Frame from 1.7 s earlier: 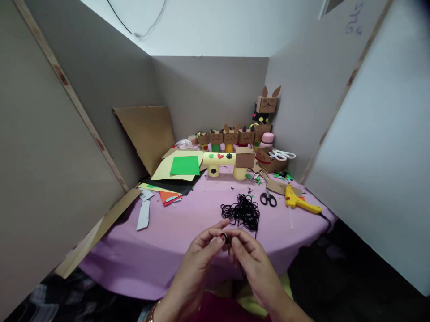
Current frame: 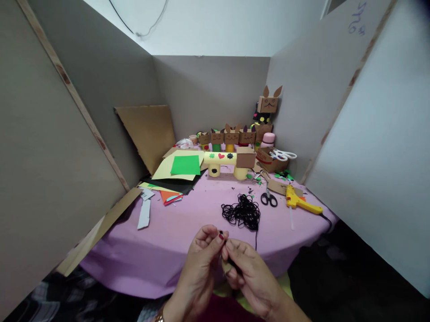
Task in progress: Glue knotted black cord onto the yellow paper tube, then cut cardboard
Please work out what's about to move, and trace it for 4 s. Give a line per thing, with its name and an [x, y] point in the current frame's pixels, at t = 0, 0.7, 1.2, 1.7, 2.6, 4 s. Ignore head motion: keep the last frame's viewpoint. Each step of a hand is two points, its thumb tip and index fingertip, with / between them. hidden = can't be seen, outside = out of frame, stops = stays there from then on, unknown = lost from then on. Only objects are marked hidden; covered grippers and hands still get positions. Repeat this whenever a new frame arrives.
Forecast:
knotted black cord: [222, 235] [224, 238] [221, 243] [224, 241] [230, 241] [232, 254]
left hand: [226, 235]/[214, 231] [219, 233]/[206, 232] [216, 231]/[203, 231] [223, 235]/[209, 236] [221, 245]/[229, 239] [234, 247]/[233, 254]
right hand: [226, 240]/[226, 258] [234, 236]/[239, 251] [240, 236]/[230, 233] [227, 246]/[227, 262] [235, 241]/[235, 250] [233, 242]/[236, 248]

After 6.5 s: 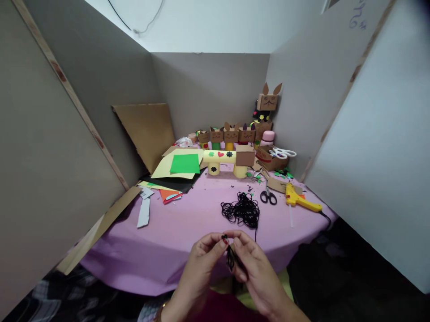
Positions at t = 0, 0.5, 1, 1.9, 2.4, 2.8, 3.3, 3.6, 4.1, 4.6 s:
knotted black cord: [228, 250] [219, 242] [229, 243] [231, 243] [236, 249] [234, 257] [230, 254] stops
left hand: [230, 241]/[228, 243] [216, 230]/[217, 232] [229, 246]/[230, 250] [207, 231]/[207, 223] [232, 251]/[236, 251] [232, 260]/[233, 267] [226, 254]/[224, 269] [229, 251]/[232, 261] [231, 248]/[232, 252] [234, 246]/[236, 249]
right hand: [233, 237]/[225, 236] [231, 258]/[225, 264] [224, 249]/[221, 264] [237, 239]/[239, 253] [232, 249]/[226, 259] [232, 255]/[232, 270] [229, 254]/[235, 270] [232, 244]/[242, 263] [233, 244]/[238, 259] [231, 245]/[240, 266]

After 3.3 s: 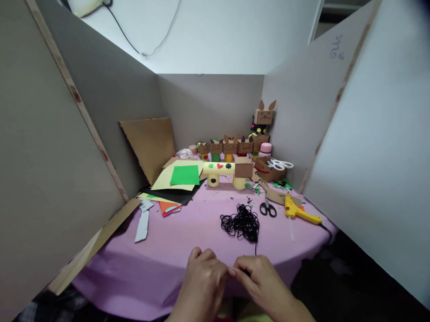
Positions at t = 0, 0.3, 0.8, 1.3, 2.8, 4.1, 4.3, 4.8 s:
knotted black cord: [230, 271] [229, 273] [231, 270] [231, 272] [203, 238] [200, 241] [200, 241] [203, 246]
black-handled scissors: [267, 206] [267, 206] [267, 206] [267, 206] [269, 205] [263, 247] [246, 278] [237, 277]
left hand: [227, 271]/[225, 287] [229, 267]/[233, 278] [231, 263]/[233, 268] [234, 261]/[236, 264] [202, 228]/[198, 230] [197, 227]/[196, 230] [198, 228]/[195, 231] [203, 232]/[200, 237]
right hand: [229, 270]/[237, 288] [233, 259]/[243, 280] [234, 259]/[239, 276] [231, 260]/[240, 283] [268, 210]/[266, 208] [266, 255]/[255, 245] outside/[232, 290] [238, 303]/[223, 289]

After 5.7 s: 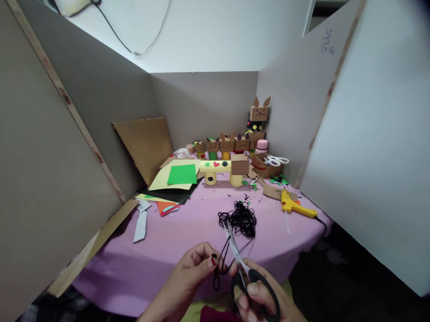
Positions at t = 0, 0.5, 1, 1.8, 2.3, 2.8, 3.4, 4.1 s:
knotted black cord: [217, 270] [220, 271] [220, 271] [226, 275] [226, 276] [228, 278] [227, 282] [226, 276]
black-handled scissors: [242, 267] [238, 267] [243, 262] [248, 259] [247, 260] [247, 260] [246, 262] [252, 256]
left hand: [218, 259]/[216, 267] [223, 262]/[219, 268] [222, 263]/[217, 271] [230, 269]/[225, 278] [229, 269]/[224, 277] [232, 272]/[226, 278] [231, 278]/[226, 282] [231, 271]/[226, 278]
right hand: [249, 290]/[231, 277] [247, 293]/[229, 280] [254, 286]/[235, 275] [261, 277]/[244, 278] [263, 280]/[243, 274] [258, 268]/[244, 277] [259, 266]/[240, 278] [267, 262]/[248, 275]

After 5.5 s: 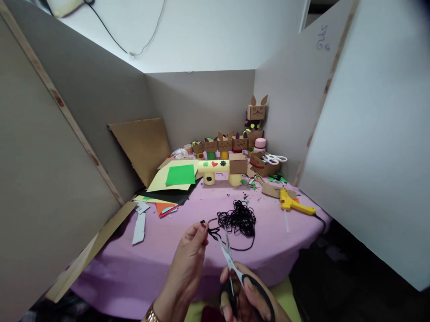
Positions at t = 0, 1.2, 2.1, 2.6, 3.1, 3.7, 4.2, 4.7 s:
knotted black cord: [212, 232] [232, 246] [231, 245] [228, 243] [226, 244] [221, 243] [218, 240] [225, 249]
black-handled scissors: [232, 267] [249, 254] [249, 258] [248, 259] [246, 261] [242, 264] [241, 271] [242, 269]
left hand: [207, 225]/[205, 228] [230, 248]/[231, 257] [225, 246]/[225, 254] [221, 244]/[220, 246] [221, 243]/[221, 242] [218, 243]/[211, 245] [212, 242]/[207, 242] [222, 251]/[216, 252]
right hand: [244, 275]/[225, 284] [260, 264]/[239, 261] [271, 272]/[240, 271] [262, 271]/[240, 278] [266, 273]/[237, 276] [256, 275]/[236, 284] [257, 285]/[235, 290] [255, 278]/[235, 287]

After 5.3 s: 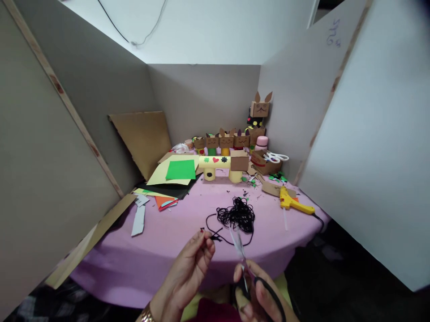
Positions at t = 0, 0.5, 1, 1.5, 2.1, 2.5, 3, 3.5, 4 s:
knotted black cord: [214, 235] [216, 235] [219, 240] [209, 237] [212, 233] [211, 235] [206, 238] [211, 244] [219, 237]
black-handled scissors: [245, 266] [235, 270] [254, 246] [263, 216] stops
left hand: [203, 238]/[204, 233] [205, 241]/[207, 236] [210, 244]/[211, 239] [207, 226]/[204, 239] [211, 220]/[208, 227] [209, 222]/[208, 226] [211, 224]/[209, 234] [219, 236]/[217, 243] [217, 240]/[219, 247]
right hand: [260, 284]/[237, 282] [251, 280]/[230, 292] [256, 250]/[242, 251] [268, 220]/[265, 215] [211, 267]/[213, 275] [218, 248]/[219, 252] [229, 234]/[230, 240] [213, 247]/[212, 235] [219, 239]/[221, 237]

